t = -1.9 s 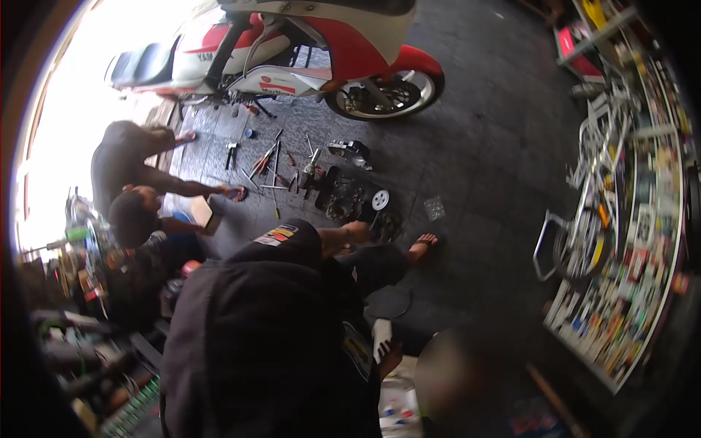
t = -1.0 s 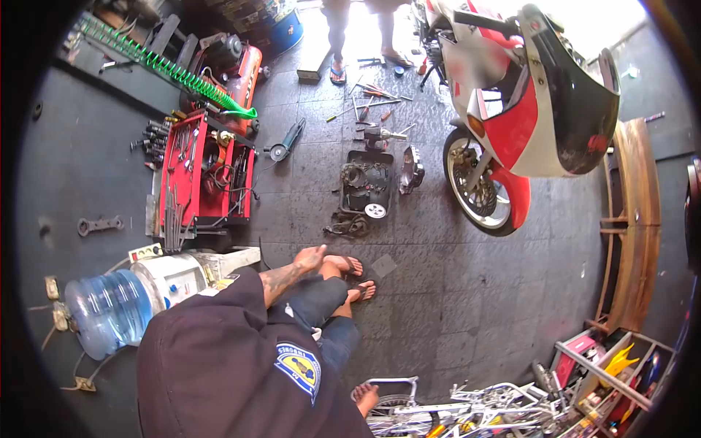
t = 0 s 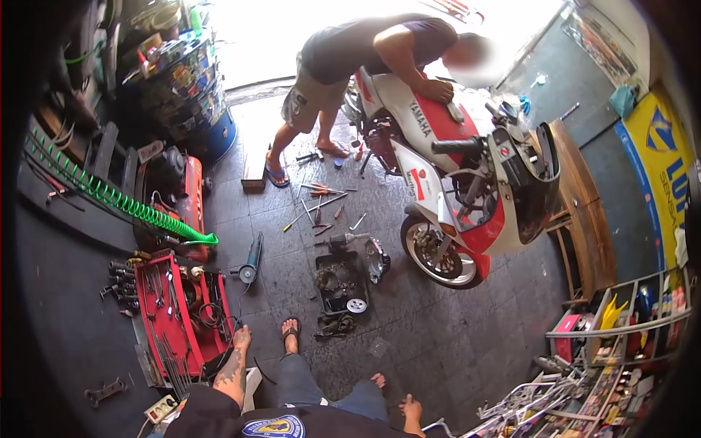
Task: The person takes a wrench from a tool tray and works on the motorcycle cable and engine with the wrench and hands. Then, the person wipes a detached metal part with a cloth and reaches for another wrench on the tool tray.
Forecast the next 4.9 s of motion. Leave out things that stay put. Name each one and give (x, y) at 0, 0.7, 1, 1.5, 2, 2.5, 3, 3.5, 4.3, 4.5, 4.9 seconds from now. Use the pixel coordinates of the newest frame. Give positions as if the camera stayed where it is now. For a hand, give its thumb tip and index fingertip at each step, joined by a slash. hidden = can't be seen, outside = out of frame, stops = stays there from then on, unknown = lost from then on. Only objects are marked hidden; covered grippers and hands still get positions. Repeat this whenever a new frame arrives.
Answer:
left hand: (245, 324)/(251, 334) (441, 353)/(426, 356) (504, 310)/(492, 319) (525, 244)/(520, 258) (523, 203)/(517, 213) (501, 188)/(498, 198) (449, 160)/(448, 166) (450, 154)/(448, 160) (496, 201)/(494, 205) (535, 250)/(535, 254) (527, 261)/(524, 262)
right hand: (408, 395)/(402, 403) (486, 395)/(477, 400) (515, 359)/(508, 365) (552, 293)/(548, 298) (553, 234)/(551, 239) (536, 203)/(535, 207) (503, 155)/(503, 159) (471, 134)/(471, 137) (492, 149)/(491, 150) (506, 164)/(505, 165) (519, 201)/(517, 202)

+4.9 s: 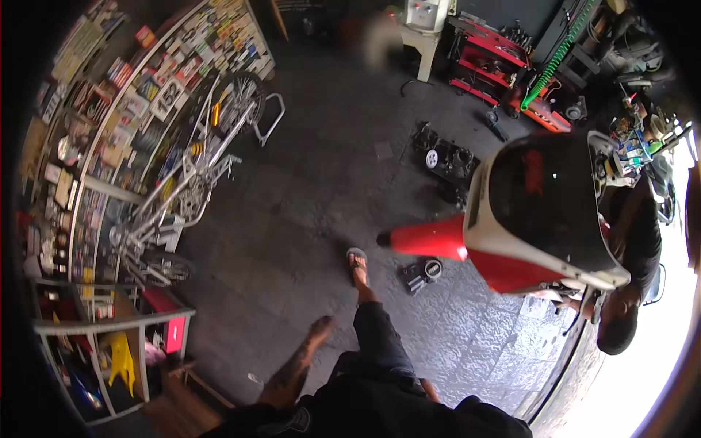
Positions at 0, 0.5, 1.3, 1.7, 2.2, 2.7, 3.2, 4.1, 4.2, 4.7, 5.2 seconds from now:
small metal wrench: hidden hidden hidden hidden hidden hidden hidden (517, 38) (519, 34) (438, 70) (390, 98)
left hand: (337, 322)/(337, 322) (255, 244)/(254, 246) (330, 71)/(326, 76) (375, 48)/(370, 54) (402, 44)/(394, 49) (437, 44)/(427, 48) (437, 41)/(428, 45) (431, 36)/(421, 40) (429, 36)/(419, 39) (408, 33)/(401, 36) (383, 35)/(380, 37)
right hand: (420, 372)/(416, 373) (396, 189)/(394, 194) (372, 114)/(367, 119) (388, 94)/(385, 92) (483, 52)/(483, 56) (520, 49)/(521, 49) (519, 50)/(519, 49) (517, 40)/(517, 39) (518, 35)/(518, 35) (438, 66)/(436, 73) (321, 48)/(316, 51)

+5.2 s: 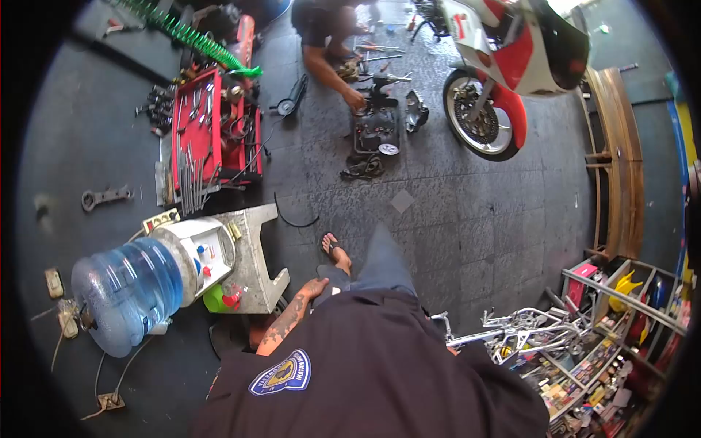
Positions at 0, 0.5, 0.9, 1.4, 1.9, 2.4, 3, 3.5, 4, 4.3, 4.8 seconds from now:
small metal wrench: (457, 202) (521, 229) (555, 245) (596, 154) (608, 91) (537, 18) (475, 4) (472, 7) (469, 11) stops
left hand: (329, 278)/(320, 283) (412, 238)/(403, 238) (530, 214)/(516, 205) (565, 137)/(558, 139) (552, 85)/(548, 92) (520, 31)/(518, 35) (478, 19)/(474, 23) (472, 18)/(468, 20) stops
right hand: (412, 327)/(414, 329) (475, 330)/(472, 332) (555, 244)/(553, 245) (584, 223)/(584, 224) (610, 87)/(608, 91) (539, 17)/(538, 19) (477, 4)/(473, 2) (462, 13)/(460, 13) (470, 11)/(467, 10) stops

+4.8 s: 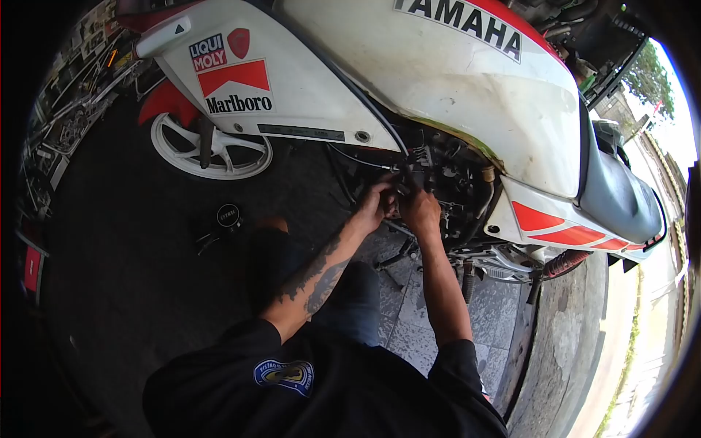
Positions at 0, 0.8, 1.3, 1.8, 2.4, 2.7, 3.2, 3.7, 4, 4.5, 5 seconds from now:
left hand: (392, 180)/(400, 173) (391, 172)/(392, 173) (346, 266)/(346, 270) (348, 269)/(347, 273) (350, 274)/(348, 278) (349, 279)/(347, 283) (349, 278)/(345, 284) (348, 271)/(344, 275) (349, 267)/(345, 273) (349, 271)/(344, 276) (348, 275)/(344, 280)
right hand: (405, 192)/(408, 166) (403, 202)/(409, 173) stops

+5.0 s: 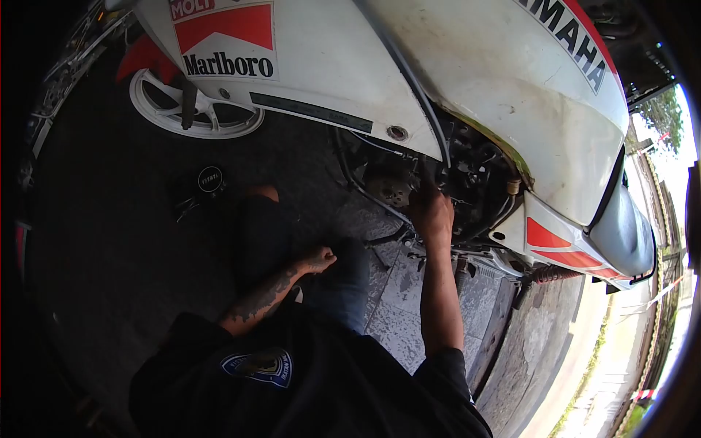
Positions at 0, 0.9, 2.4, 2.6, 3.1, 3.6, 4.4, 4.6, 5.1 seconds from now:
small metal wrench: (423, 174) (421, 172) (424, 173) (422, 171) (418, 171) (418, 172) (452, 206) (450, 210) (417, 188)
left hand: (337, 257)/(331, 262) (337, 256)/(331, 261) (338, 256)/(332, 260) (339, 258)/(332, 262) (338, 256)/(332, 261) (338, 257)/(332, 259) (350, 232)/(353, 238) (401, 180)/(411, 182) (402, 159)/(406, 166)
right hand: (416, 197)/(420, 168) (415, 191)/(419, 162) (415, 193)/(415, 169) (417, 189)/(416, 167) (418, 189)/(420, 169) (412, 188)/(416, 166) (455, 203)/(449, 201) (457, 215)/(445, 206) (420, 200)/(424, 188)

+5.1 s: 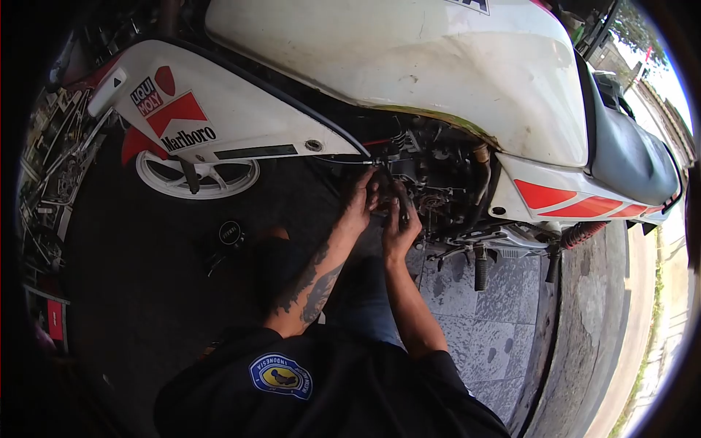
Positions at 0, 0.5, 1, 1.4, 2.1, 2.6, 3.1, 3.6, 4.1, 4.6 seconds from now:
small metal wrench: (392, 188) (402, 179) (426, 202) (421, 227) (418, 247) (416, 247) (412, 216) (418, 233) (418, 234) (409, 232)
left hand: (371, 167)/(378, 172) (371, 169)/(380, 172) (386, 156)/(383, 167) (391, 160)/(384, 170) (387, 156)/(384, 169) (388, 158)/(383, 166) stops
right hand: (398, 199)/(399, 186) (410, 187)/(409, 178) (433, 210)/(425, 201) (430, 234)/(420, 224) (428, 253)/(419, 245) (426, 257)/(417, 248) (421, 228)/(420, 216) (422, 242)/(419, 232) (419, 242)/(418, 231) (414, 242)/(411, 232)

